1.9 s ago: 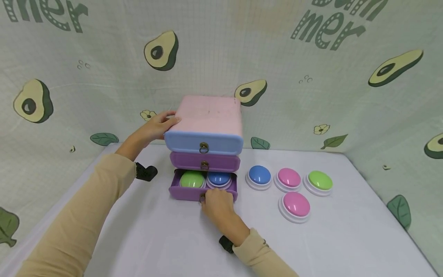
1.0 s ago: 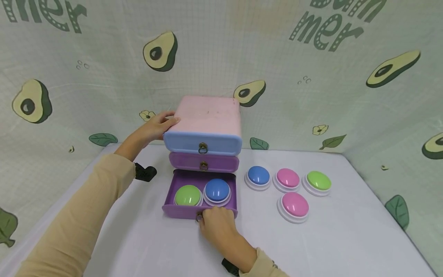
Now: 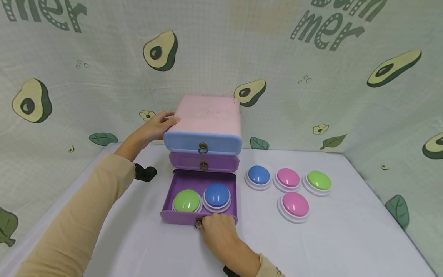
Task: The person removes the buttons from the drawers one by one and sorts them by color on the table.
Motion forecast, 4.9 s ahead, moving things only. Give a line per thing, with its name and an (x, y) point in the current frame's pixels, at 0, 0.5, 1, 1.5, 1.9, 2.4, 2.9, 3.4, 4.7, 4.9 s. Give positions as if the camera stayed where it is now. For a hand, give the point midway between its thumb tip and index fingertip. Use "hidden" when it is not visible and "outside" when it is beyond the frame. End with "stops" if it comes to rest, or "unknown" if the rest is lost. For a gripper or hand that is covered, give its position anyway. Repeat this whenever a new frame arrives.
right hand: (206, 231) (207, 231) (214, 215) (222, 201) (218, 198) (215, 200) (216, 200) (215, 200) (219, 196) (222, 194)

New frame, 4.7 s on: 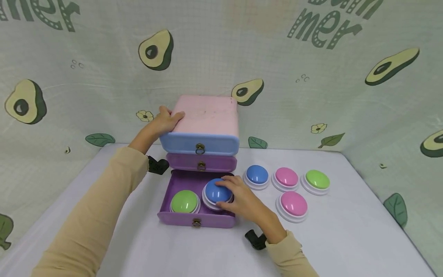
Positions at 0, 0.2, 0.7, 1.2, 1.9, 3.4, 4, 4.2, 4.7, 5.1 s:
blue button with white base: (217, 193) (220, 191) (238, 189) (252, 192) (256, 199) stops
right hand: (217, 196) (219, 195) (237, 190) (251, 193) (256, 199) (256, 199) (222, 199) (214, 201) (193, 201) (183, 204)

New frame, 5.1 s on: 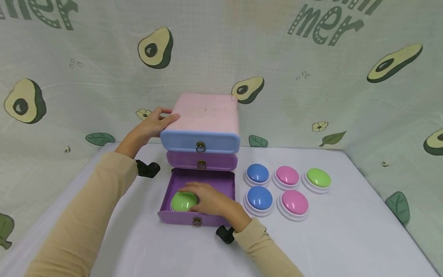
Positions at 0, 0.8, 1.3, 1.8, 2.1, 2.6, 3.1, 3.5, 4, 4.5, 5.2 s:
green button with white base: (185, 202) (185, 202) (189, 199) (193, 194) (199, 191) (218, 186) (244, 186) (269, 186) (301, 190) (319, 195) (327, 206)
right hand: (183, 203) (181, 205) (184, 203) (188, 195) (194, 192) (213, 188) (241, 186) (269, 186) (301, 189) (320, 192) (330, 203)

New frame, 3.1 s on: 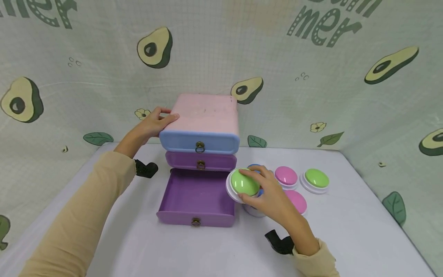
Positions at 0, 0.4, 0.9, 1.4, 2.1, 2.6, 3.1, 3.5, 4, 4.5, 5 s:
green button with white base: (244, 185) (269, 185) (300, 190) (318, 195) (326, 206) stops
right hand: (241, 185) (268, 186) (300, 189) (319, 192) (328, 202) (329, 203) (326, 197) (314, 189) (279, 201) (227, 225) (201, 229)

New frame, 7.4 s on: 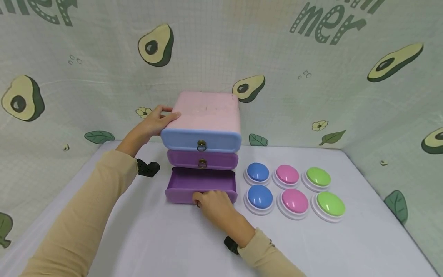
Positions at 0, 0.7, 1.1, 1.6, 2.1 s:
purple plastic drawer: (201, 187) (202, 180) (202, 177) (203, 174) (203, 173)
right hand: (197, 203) (198, 191) (198, 186) (198, 181) (198, 180)

